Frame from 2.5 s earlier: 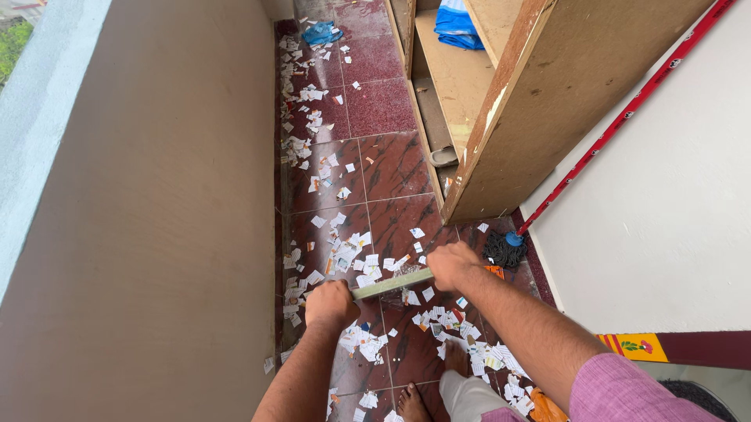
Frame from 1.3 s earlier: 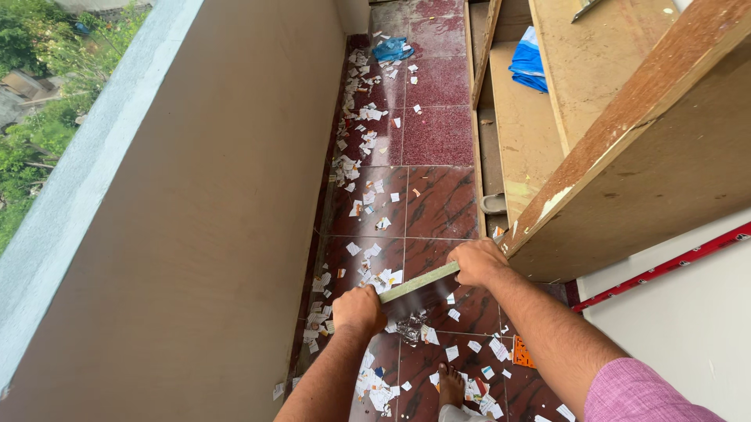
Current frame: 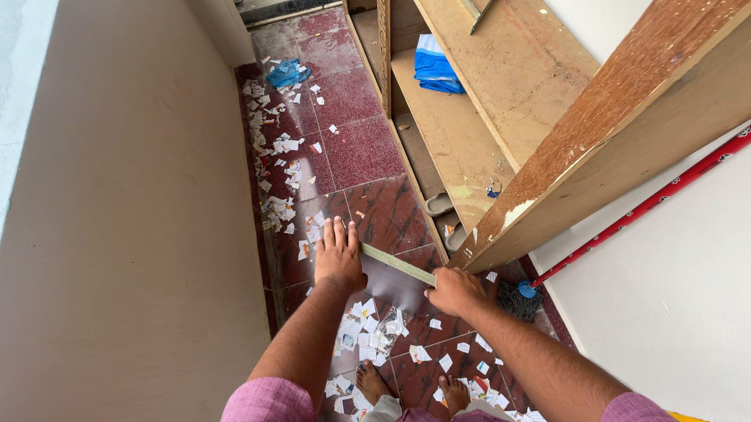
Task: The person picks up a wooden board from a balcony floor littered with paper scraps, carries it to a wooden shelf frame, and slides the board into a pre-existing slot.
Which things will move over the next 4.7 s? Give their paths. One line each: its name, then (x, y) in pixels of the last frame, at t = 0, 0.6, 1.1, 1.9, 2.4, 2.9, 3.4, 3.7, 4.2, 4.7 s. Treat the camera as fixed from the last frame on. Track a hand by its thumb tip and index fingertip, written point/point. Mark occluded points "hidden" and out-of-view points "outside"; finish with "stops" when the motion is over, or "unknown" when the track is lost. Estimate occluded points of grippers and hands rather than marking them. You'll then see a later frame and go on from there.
wood-grain laminated board: (395, 280) (379, 266) (378, 263) (370, 240) (361, 235) (367, 247) (354, 232) (333, 199) (316, 194) (343, 192)
left hand: (360, 277)/(349, 222) (354, 268)/(327, 213) (351, 278)/(317, 230) (341, 266)/(316, 233) (338, 261)/(312, 236) (320, 255)/(319, 253) (313, 237)/(305, 228) (289, 198)/(282, 196) (269, 209)/(270, 205) (300, 200)/(301, 195)
right hand: (427, 294)/(438, 284) (422, 273)/(426, 265) (421, 250)/(420, 235) (404, 205)/(405, 196) (398, 200)/(392, 192) (406, 220)/(401, 216) (393, 221)/(395, 213) (370, 194)/(373, 185) (357, 201)/(357, 194) (370, 199)/(374, 184)

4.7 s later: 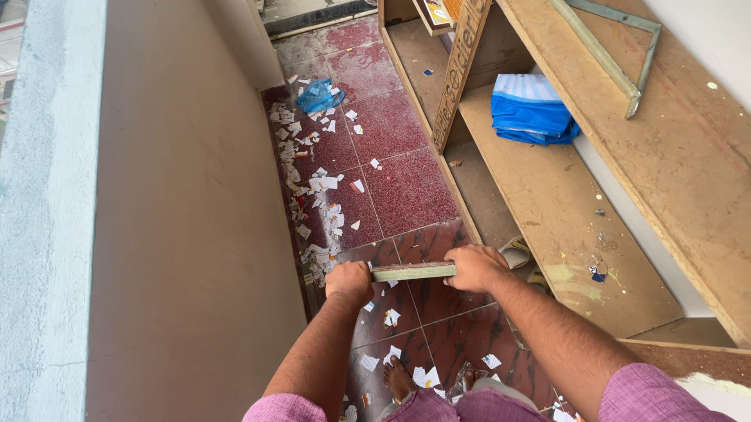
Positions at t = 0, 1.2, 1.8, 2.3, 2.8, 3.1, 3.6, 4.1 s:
wood-grain laminated board: (412, 272) (370, 289) (379, 295) (422, 257) (409, 201) (392, 172) (367, 151) (330, 134)
left hand: (362, 284)/(360, 275) (319, 316)/(315, 304) (347, 331)/(335, 319) (377, 268)/(376, 260) (362, 195)/(375, 153) (352, 175)/(353, 127) (327, 161)/(330, 105) (299, 158)/(280, 105)
right hand: (449, 283)/(448, 261) (405, 262)/(398, 251) (417, 266)/(405, 256) (458, 246)/(459, 229) (441, 207)/(454, 200) (419, 179)/(434, 172) (412, 156)/(417, 151) (370, 125)/(372, 126)

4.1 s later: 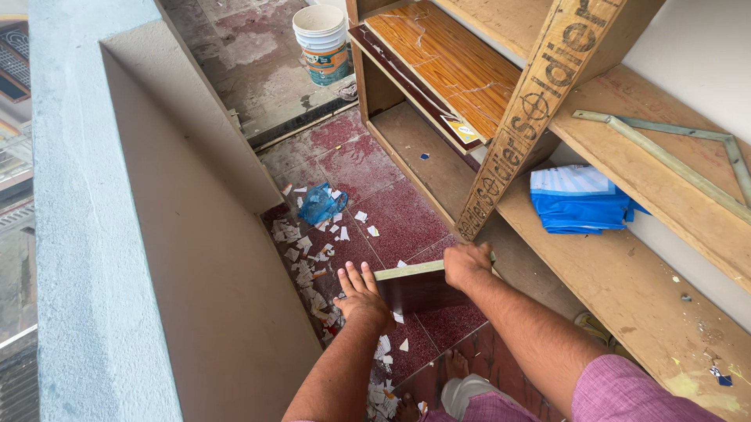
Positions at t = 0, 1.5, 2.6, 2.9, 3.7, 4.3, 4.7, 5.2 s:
wood-grain laminated board: (418, 288) (467, 258) (406, 233) (416, 200) (417, 81) (393, 31) (411, 53) (427, 87)
left hand: (394, 325)/(362, 265) (436, 298)/(422, 287) (349, 248)/(362, 247) (351, 213)/(359, 211) (345, 77)/(354, 79) (351, 31)/(359, 41) (380, 55)/(383, 79) (390, 92)/(391, 101)
right hand: (457, 271)/(456, 269) (441, 264)/(455, 283) (427, 217)/(418, 226) (458, 203)/(449, 205) (464, 132)/(462, 122) (412, 65)/(418, 74) (462, 90)/(451, 107) (486, 141)/(481, 163)

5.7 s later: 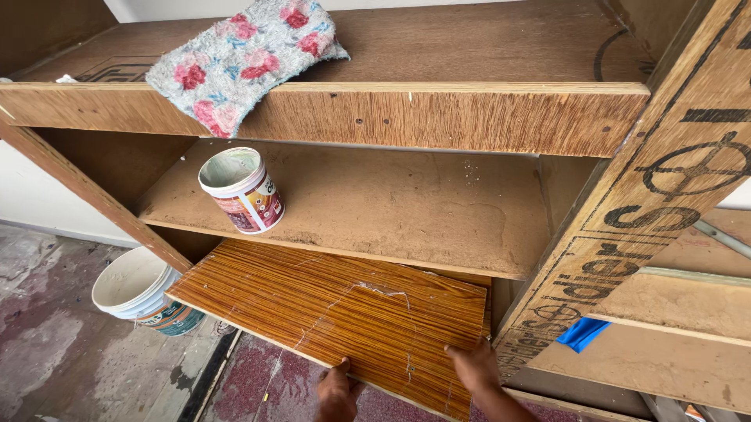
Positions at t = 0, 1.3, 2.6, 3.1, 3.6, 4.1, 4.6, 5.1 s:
wood-grain laminated board: (346, 316) (350, 321) (412, 362) (471, 385) (507, 412) (495, 384) (492, 347) (529, 338)
left hand: (344, 361)/(345, 365) (342, 365)/(303, 340) (411, 381)/(369, 345) (465, 392)/(422, 359) (503, 420)/(456, 394) (490, 400)/(451, 369) (490, 394)/(475, 332) outside/(549, 370)
right hand: (444, 347)/(469, 341) (425, 376)/(441, 324) (503, 403)/(515, 356) outside/(583, 392) outside/(607, 406) outside/(613, 406) outside/(618, 393) outside

